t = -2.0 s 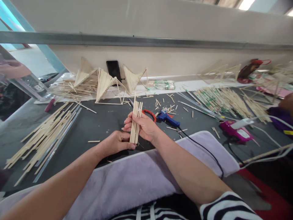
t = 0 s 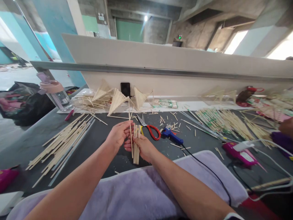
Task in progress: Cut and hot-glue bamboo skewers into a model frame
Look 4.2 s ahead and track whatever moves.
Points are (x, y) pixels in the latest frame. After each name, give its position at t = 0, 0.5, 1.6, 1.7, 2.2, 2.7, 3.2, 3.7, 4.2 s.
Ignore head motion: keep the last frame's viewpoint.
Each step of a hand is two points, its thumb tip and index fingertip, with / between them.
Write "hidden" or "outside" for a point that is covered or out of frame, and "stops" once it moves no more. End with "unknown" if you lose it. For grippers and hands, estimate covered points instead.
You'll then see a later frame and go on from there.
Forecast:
bundle of short bamboo sticks: (137, 144) (126, 150) stops
single longer bamboo skewer: (131, 136) (118, 128) (112, 130) (112, 129) (112, 129) (114, 128) hidden hidden hidden
red and yellow scissors: (146, 128) (144, 128) (157, 128) (150, 132) (151, 133) (142, 138) stops
left hand: (132, 122)/(133, 122) (123, 117)/(125, 116) (125, 118)/(123, 123) (124, 118)/(123, 122) (123, 117)/(121, 120) (127, 119)/(125, 121) (129, 123)/(127, 125) (130, 126)/(128, 128) (132, 124)/(129, 124)
right hand: (132, 135)/(130, 137) (143, 133)/(139, 130) (148, 131)/(144, 121) (145, 132)/(143, 123) (145, 143)/(140, 130) (143, 143)/(136, 131) (142, 143)/(136, 131) (143, 144)/(136, 134) (141, 142)/(136, 134)

